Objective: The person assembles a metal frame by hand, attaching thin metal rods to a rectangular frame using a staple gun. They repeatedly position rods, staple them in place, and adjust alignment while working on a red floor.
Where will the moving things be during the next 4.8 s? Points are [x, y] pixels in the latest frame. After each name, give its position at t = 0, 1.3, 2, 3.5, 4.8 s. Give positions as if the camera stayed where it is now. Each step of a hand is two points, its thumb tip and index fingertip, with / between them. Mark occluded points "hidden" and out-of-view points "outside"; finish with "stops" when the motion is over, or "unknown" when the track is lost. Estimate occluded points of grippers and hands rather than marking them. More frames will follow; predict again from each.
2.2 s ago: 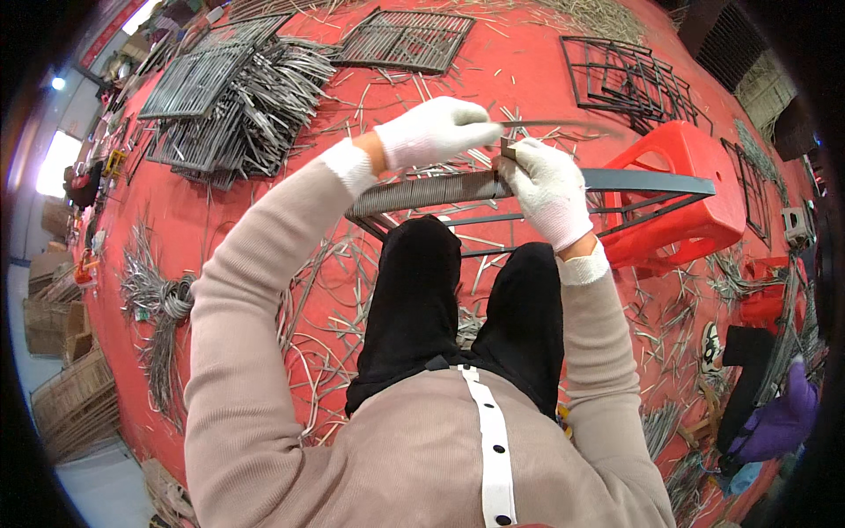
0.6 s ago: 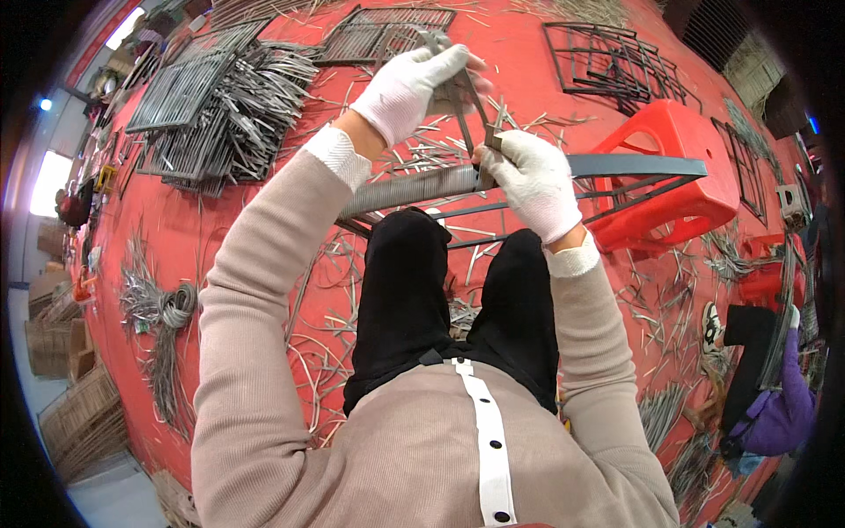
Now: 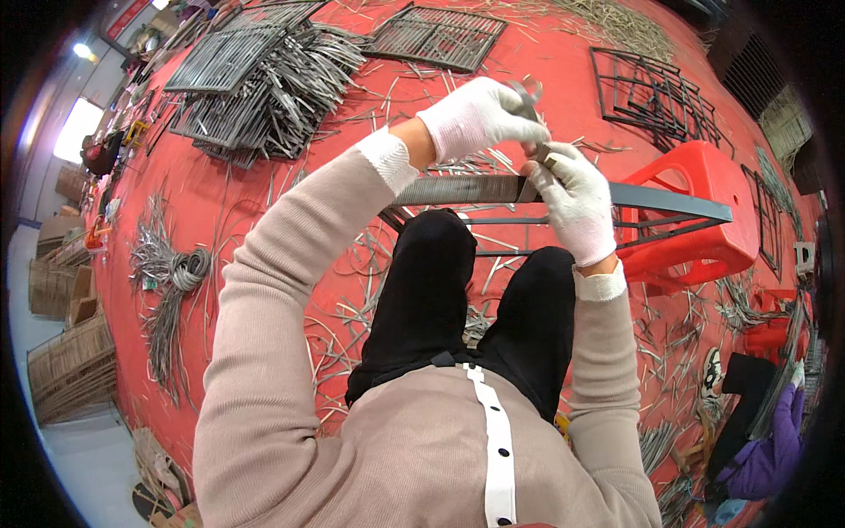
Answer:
bunch of gray rattan strips: [526, 100] [527, 132] [526, 132] [541, 108] [525, 123]
left hand: [546, 136]/[540, 137] [536, 162]/[519, 163] [534, 158]/[525, 161] [536, 168]/[527, 166] [526, 153]/[529, 155]
right hand: [529, 163]/[529, 162] [534, 171]/[540, 171] [529, 173]/[549, 185] [593, 48]/[588, 55] [530, 102]/[527, 112]

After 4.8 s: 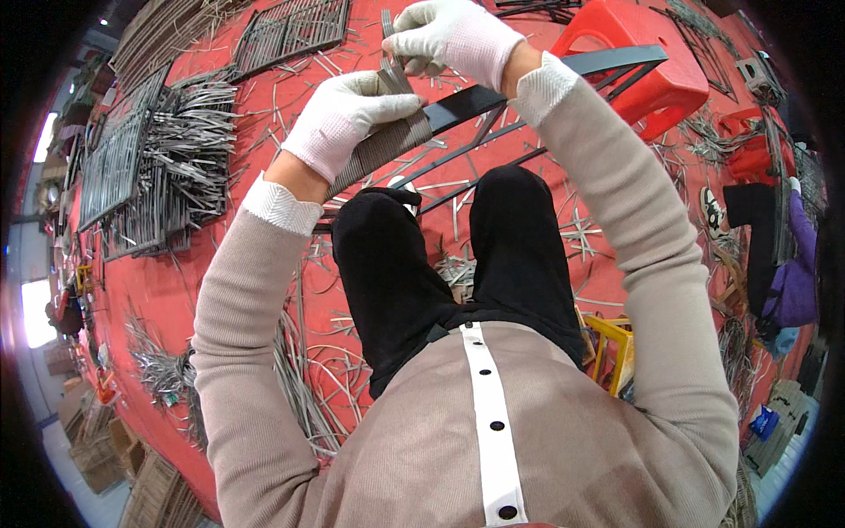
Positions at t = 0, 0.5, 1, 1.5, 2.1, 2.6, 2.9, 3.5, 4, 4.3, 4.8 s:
dark metal frame, partly wrapped: [456, 112] [459, 116] [447, 100] [448, 98] [454, 96] [472, 118] [481, 129] [447, 146] stops
bunch of gray rattan strips: [393, 66] [401, 87] [392, 72] [398, 72] [383, 81] [401, 101] [421, 97] [419, 98] [436, 91] stops
black pneumatic staple gun: hidden hidden hidden hidden [675, 359] [655, 356] [666, 301] [434, 143] [411, 130] [439, 128] [440, 132]
left hand: [411, 96]/[417, 95] [419, 100]/[417, 102] [407, 87]/[409, 90] [408, 93]/[408, 96] [391, 95]/[389, 105] [409, 115]/[406, 123] [444, 120]/[430, 126] [454, 119]/[433, 128] [453, 123]/[447, 115] [452, 121]/[429, 126] [451, 123]/[435, 123]
right hand: [387, 41]/[391, 53] [487, 65]/[475, 52] [471, 129]/[457, 109] [463, 139]/[442, 111] [520, 226]/[514, 199] [637, 368]/[656, 365] [671, 302]/[670, 301] [565, 178]/[544, 157] [545, 156]/[539, 149] [565, 164]/[569, 170] [560, 155]/[558, 157]

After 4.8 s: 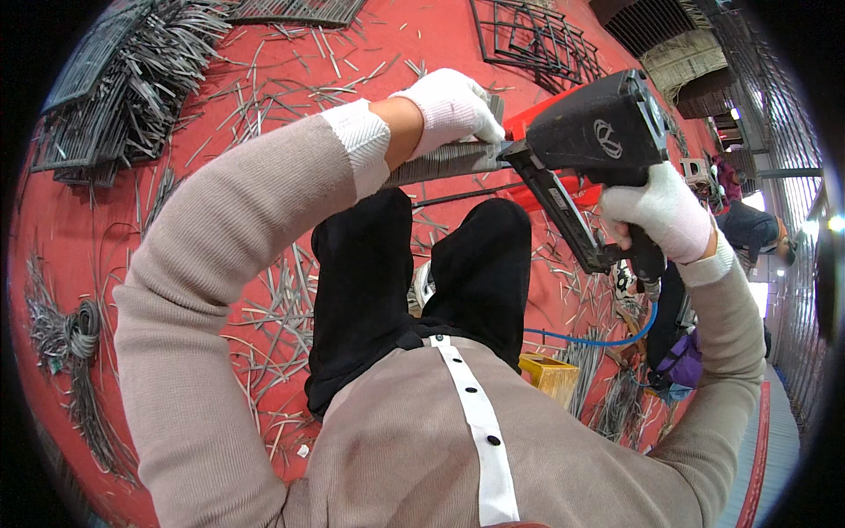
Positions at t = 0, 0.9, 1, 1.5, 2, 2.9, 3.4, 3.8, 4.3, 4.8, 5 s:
dark metal frame, partly wrapped: [488, 158] [477, 105] [490, 105] [479, 107] [515, 131] [511, 133] [521, 138] [523, 139] [511, 123] [520, 134] [519, 132]
bunch of gray rattan strips: [495, 108] [441, 47] [438, 58] [423, 107] [472, 92] [488, 94] [491, 94] [475, 102] [467, 87] [478, 97] [479, 97]
black pneumatic staple gun: [594, 156] [583, 381] [579, 381] stops
metal scissors: hidden [477, 306] [477, 306] [514, 281] [573, 238] [519, 127] [515, 128] [546, 150] [519, 285] [510, 150] [511, 151]
left hand: [502, 141]/[484, 136] [442, 57]/[438, 64] [431, 52]/[427, 61] [442, 77]/[426, 90] [486, 90]/[470, 94] [493, 105]/[488, 106] [495, 101]/[490, 105] [481, 90]/[469, 92] [475, 64]/[462, 69] [484, 81]/[469, 86] [488, 85]/[475, 90]
right hand: [605, 200]/[602, 201] [563, 393]/[571, 387] [559, 392]/[570, 388] [446, 319]/[445, 321] [573, 257]/[565, 235] [531, 150]/[513, 99] [525, 150]/[515, 102] [553, 160]/[561, 127] [518, 298]/[525, 289] [513, 178]/[523, 130] [513, 179]/[525, 129]

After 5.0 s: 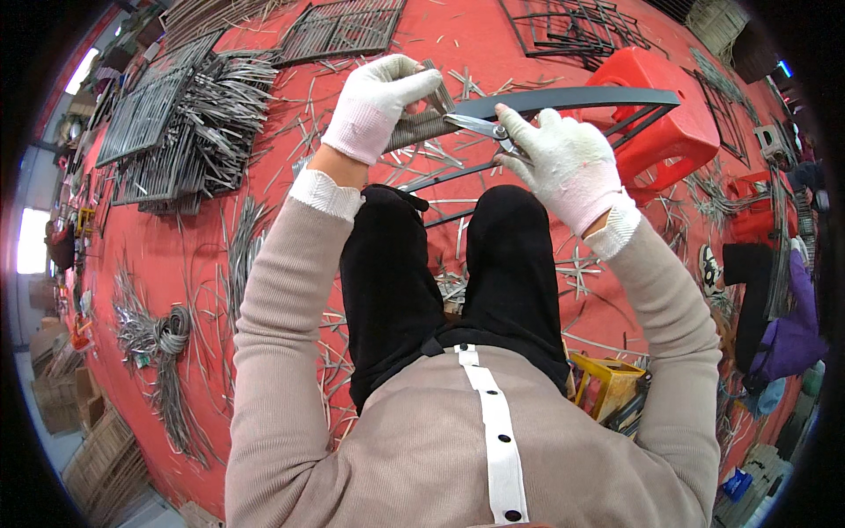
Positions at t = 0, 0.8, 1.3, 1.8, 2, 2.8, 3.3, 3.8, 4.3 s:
dark metal frame, partly wrapped: [491, 111] [439, 90] [421, 89] [409, 85] [405, 94] [401, 98] [404, 93] [416, 100] [404, 59]
bunch of gray rattan strips: [438, 90] [348, 96] [358, 102] [366, 98] [368, 107] [386, 114] [384, 136] [427, 101] [419, 58]
metal scissors: [498, 132] [579, 269] hidden hidden hidden hidden hidden hidden hidden
left hand: [439, 76]/[435, 85] [332, 127]/[324, 100] [377, 118]/[351, 92] [368, 115]/[357, 84] [369, 121]/[363, 92] [372, 121]/[363, 100] [371, 114]/[367, 90] [391, 121]/[377, 97] [383, 69]/[376, 63]
right hand: [506, 160]/[501, 106] [600, 268]/[614, 253] [362, 107]/[354, 65] [380, 112]/[380, 90] [370, 108]/[371, 91] [386, 113]/[379, 110] [387, 118]/[378, 137] [362, 61]/[368, 71] [385, 86]/[382, 99]

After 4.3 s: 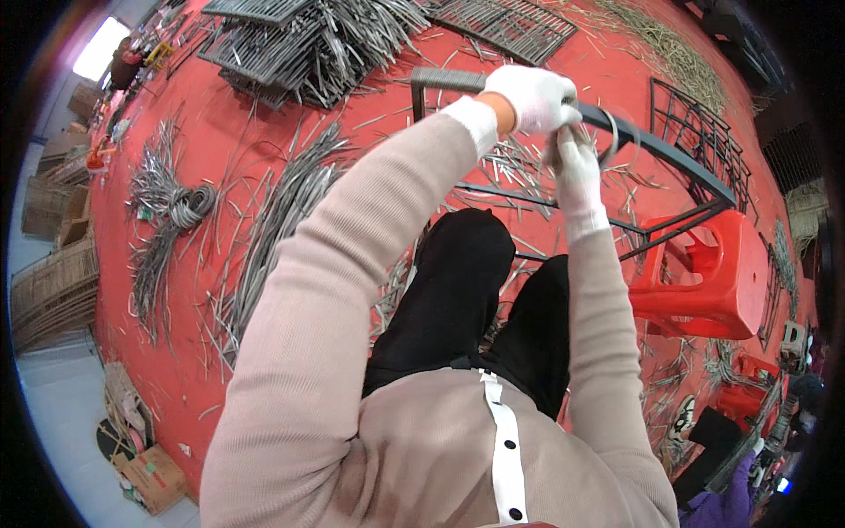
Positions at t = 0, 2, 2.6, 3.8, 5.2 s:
dark metal frame, partly wrapped: [594, 121] [600, 106] [600, 187] [601, 104] [589, 173]
bunch of gray rattan strips: [607, 132] [607, 213] [559, 297] [618, 229] [596, 147]
left hand: [574, 118]/[565, 104] [581, 102]/[571, 88] [581, 191]/[574, 162] [593, 100]/[581, 90] [570, 188]/[572, 158]
right hand: [564, 132]/[552, 140] [617, 311]/[605, 320] [573, 201]/[571, 181] [627, 395]/[609, 405] [613, 137]/[616, 136]

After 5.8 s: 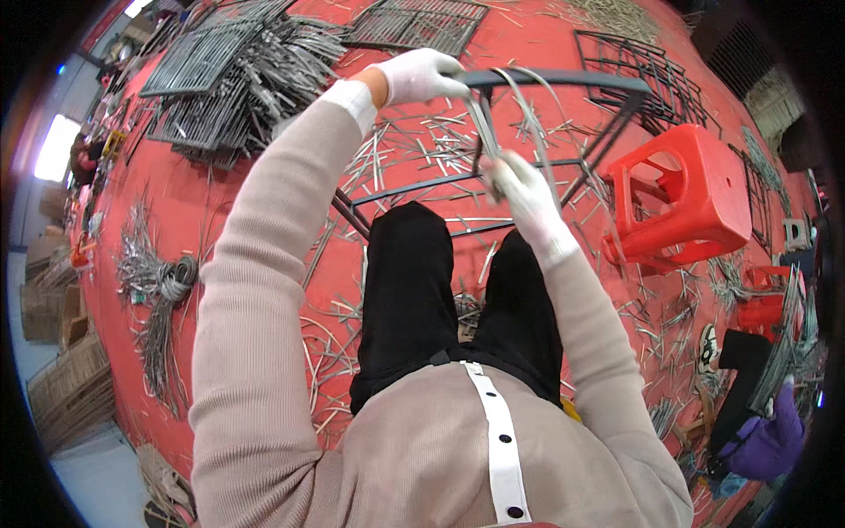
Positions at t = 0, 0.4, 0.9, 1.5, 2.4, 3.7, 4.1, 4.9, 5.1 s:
dark metal frame, partly wrapped: [482, 84] [474, 74] [495, 153] [500, 130] [496, 99] [505, 113] [508, 126] [503, 110] [491, 86]
bunch of gray rattan strips: [499, 132] [533, 225] [575, 242] [526, 109] [519, 192] [557, 113] [559, 115] [585, 119] [515, 161]
left hand: [464, 94]/[458, 87] [461, 80]/[449, 68] [470, 167]/[471, 139] [491, 148]/[482, 130] [480, 112]/[464, 106] [504, 126]/[488, 108] [500, 145]/[477, 107] [501, 119]/[475, 124] [492, 90]/[474, 77]
right hand: [506, 174]/[495, 181] [622, 401]/[626, 401] [481, 168]/[466, 176] [533, 114]/[535, 104] [571, 240]/[569, 230] [500, 119]/[489, 121] [489, 103]/[476, 107] [498, 137]/[484, 130] [545, 217]/[529, 228]

